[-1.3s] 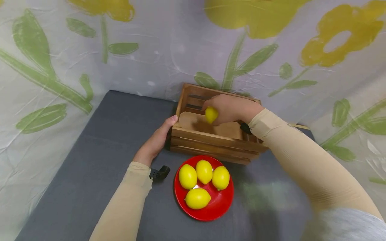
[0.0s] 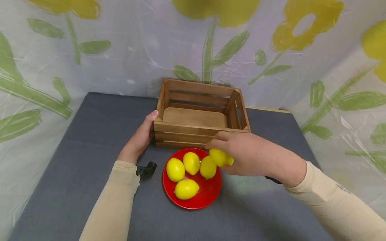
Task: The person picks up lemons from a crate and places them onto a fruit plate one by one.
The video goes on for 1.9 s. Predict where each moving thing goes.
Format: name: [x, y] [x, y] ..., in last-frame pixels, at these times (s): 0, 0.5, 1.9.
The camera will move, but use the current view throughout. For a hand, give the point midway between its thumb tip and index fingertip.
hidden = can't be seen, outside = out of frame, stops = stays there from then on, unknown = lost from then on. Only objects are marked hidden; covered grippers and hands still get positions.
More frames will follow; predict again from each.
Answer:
yellow lemon: [221, 157] [212, 182] [206, 188]
right hand: [212, 160] [203, 185] [198, 190]

